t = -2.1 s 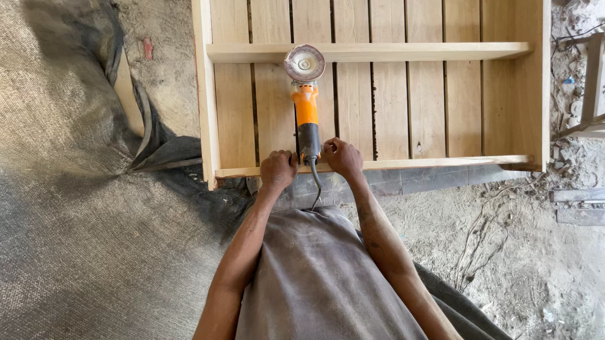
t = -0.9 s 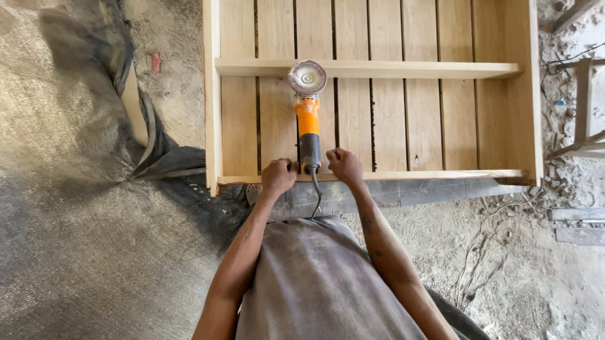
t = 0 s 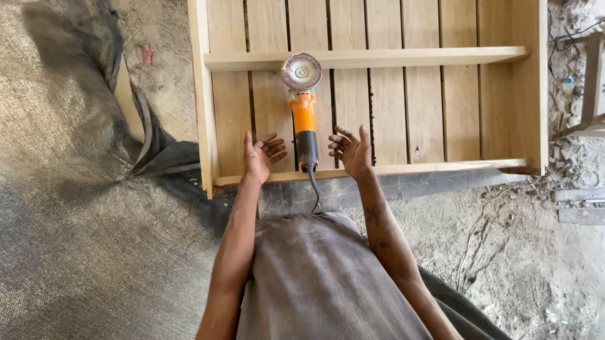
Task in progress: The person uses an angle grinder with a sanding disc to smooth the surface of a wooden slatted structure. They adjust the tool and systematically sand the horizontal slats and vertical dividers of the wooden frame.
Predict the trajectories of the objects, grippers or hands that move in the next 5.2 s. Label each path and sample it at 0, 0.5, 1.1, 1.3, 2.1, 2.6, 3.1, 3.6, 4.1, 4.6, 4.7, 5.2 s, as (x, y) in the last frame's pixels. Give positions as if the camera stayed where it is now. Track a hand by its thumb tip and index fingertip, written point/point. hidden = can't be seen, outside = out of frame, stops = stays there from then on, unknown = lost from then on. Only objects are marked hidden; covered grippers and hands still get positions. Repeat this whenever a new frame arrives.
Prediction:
worn reddish sanding disc: (302, 72) (302, 72) (302, 72) (302, 72) (302, 66) (323, 72) (329, 80) (325, 80) (331, 92) (321, 80) stops
small metal lock nut: (302, 72) (302, 72) (302, 72) (302, 72) hidden hidden hidden hidden (333, 78) (324, 63) stops
left hand: (246, 133)/(275, 135) (239, 131)/(271, 130) (237, 134)/(270, 130) (239, 132)/(270, 130) (314, 95)/(290, 92) (327, 95)/(305, 92) (335, 107)/(321, 96) (328, 111)/(319, 96) (329, 113)/(324, 94) (326, 101)/(313, 67) (328, 99)/(304, 59) (331, 98)/(305, 61)
right hand: (364, 126)/(337, 130) (380, 127)/(344, 125) (377, 127)/(343, 128) (374, 126)/(342, 127) (279, 73)/(303, 51) (308, 71)/(331, 62) (315, 79)/(333, 61) (309, 93)/(323, 56) (307, 83)/(305, 77) (330, 80)/(339, 66) (331, 82)/(340, 67) (327, 77)/(335, 60)

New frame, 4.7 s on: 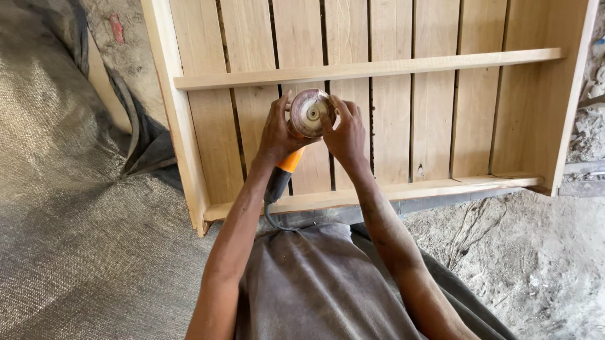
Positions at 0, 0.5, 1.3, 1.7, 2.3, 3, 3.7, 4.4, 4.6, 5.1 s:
worn reddish sanding disc: (312, 113) (312, 113) (309, 112) (306, 128) (322, 200) (295, 187) (358, 129) (338, 223) (336, 216) (327, 211)
small metal lock nut: (313, 113) (312, 114) (308, 113) (306, 130) (327, 209) (364, 223) hidden hidden hidden hidden
left hand: (320, 139)/(291, 94) (323, 137)/(292, 95) (323, 135)/(288, 94) (308, 130)/(293, 121) (318, 196)/(318, 190) (283, 179)/(290, 176) (301, 127)/(292, 124) (297, 112)/(293, 110) stops
right hand: (323, 116)/(333, 98) (318, 112)/(327, 95) (321, 102)/(324, 99) (324, 121)/(327, 118) (331, 201)/(331, 181) (361, 216)/(360, 214) (368, 134)/(364, 140) (346, 214)/(344, 208) (346, 209)/(347, 206) (354, 206)/(362, 200)

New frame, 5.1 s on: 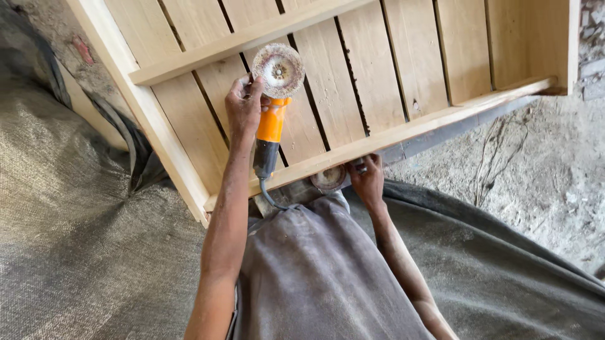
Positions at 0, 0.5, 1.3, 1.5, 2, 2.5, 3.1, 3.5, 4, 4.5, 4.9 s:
small metal lock nut: hidden (369, 166) (273, 73) (271, 69) (273, 73) (278, 73) (277, 72) (279, 72) (274, 70) (274, 72) (266, 71)
left hand: (261, 79)/(259, 79) (261, 74)/(258, 73) (258, 73)/(253, 67) (258, 71)/(252, 68) (262, 77)/(252, 71) (266, 77)/(255, 69) (272, 74)/(264, 76) (268, 74)/(258, 71) (291, 101)/(274, 74) (295, 103)/(270, 77) (294, 105)/(271, 79)
right hand: (351, 163)/(359, 155) (364, 173)/(368, 170) (276, 70)/(277, 62) (272, 71)/(273, 63) (276, 74)/(275, 65) (274, 71)/(284, 67) (277, 68)/(282, 64) (284, 68)/(291, 70) (273, 83)/(272, 67) (280, 81)/(277, 65) (268, 77)/(278, 66)

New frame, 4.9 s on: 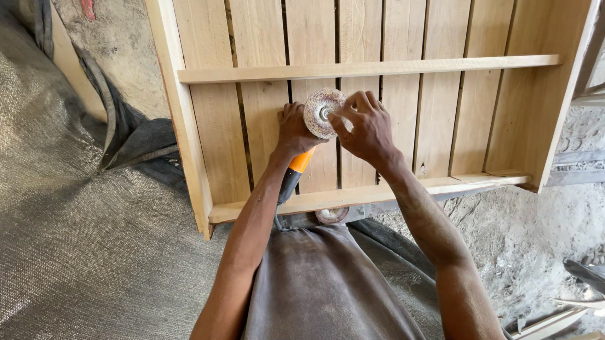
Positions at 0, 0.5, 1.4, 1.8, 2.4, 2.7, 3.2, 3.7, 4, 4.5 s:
orange angle grinder: (303, 154) (305, 153) (306, 154) (307, 152) (304, 154) (306, 154) (305, 152) (307, 159) (304, 151) (363, 248)
left hand: (327, 141)/(312, 111) (329, 142)/(313, 112) (329, 140)/(314, 113) (330, 133)/(319, 109) (330, 134)/(316, 111) (329, 137)/(317, 114) (327, 133)/(316, 114) (329, 133)/(313, 110) (309, 168)/(289, 150) (352, 277)/(342, 262)
right hand: (327, 120)/(336, 111) (334, 92)/(342, 76) (314, 138)/(330, 87) (307, 106)/(324, 86) (306, 126)/(311, 102) (302, 121)/(312, 87) (303, 128)/(309, 113) (299, 124)/(309, 112) (363, 134)/(365, 127) (365, 252)/(357, 224)

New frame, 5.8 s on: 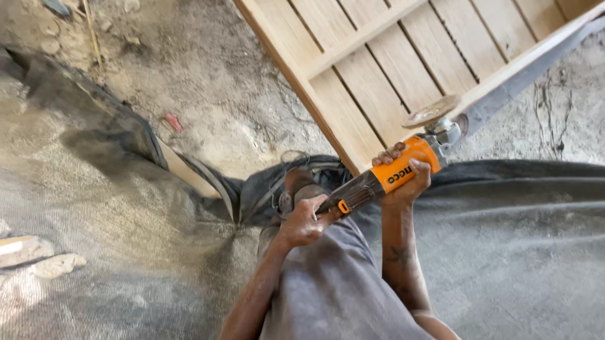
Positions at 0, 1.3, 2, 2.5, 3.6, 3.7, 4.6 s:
orange angle grinder: (402, 168) (491, 49) (392, 56) (388, 53) (417, 95) (411, 85) (419, 96)
left hand: (340, 212)/(335, 207) (402, 125)/(377, 135) (391, 42)/(372, 60) (404, 42)/(380, 54) (434, 89)/(408, 95) (426, 76)/(402, 84) (441, 90)/(416, 96)
right hand: (416, 163)/(403, 147) (472, 41)/(479, 44) (389, 40)/(390, 55) (383, 44)/(386, 62) (414, 86)/(410, 96) (405, 80)/(403, 89) (420, 86)/(417, 102)

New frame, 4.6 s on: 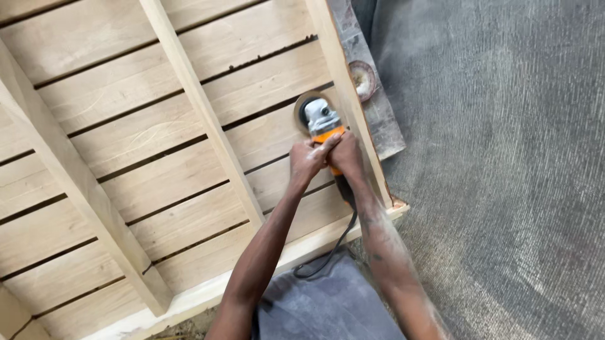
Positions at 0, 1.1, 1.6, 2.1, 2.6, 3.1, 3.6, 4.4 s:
orange angle grinder: (331, 146) (313, 128) (298, 129) (270, 138) (256, 132) (314, 107) (292, 105) (243, 117)
left hand: (340, 134)/(330, 148) (316, 117)/(311, 129) (300, 119)/(296, 137) (270, 128)/(269, 141) (253, 122)/(254, 137) (316, 95)/(309, 117) (293, 92)/(288, 115) (237, 105)/(241, 122)
right hand: (317, 139)/(331, 139) (306, 127)/(317, 126) (280, 130)/(298, 129) (251, 140)/(270, 140) (240, 134)/(258, 131) (310, 104)/(318, 109) (282, 103)/(295, 106) (232, 117)/(246, 117)

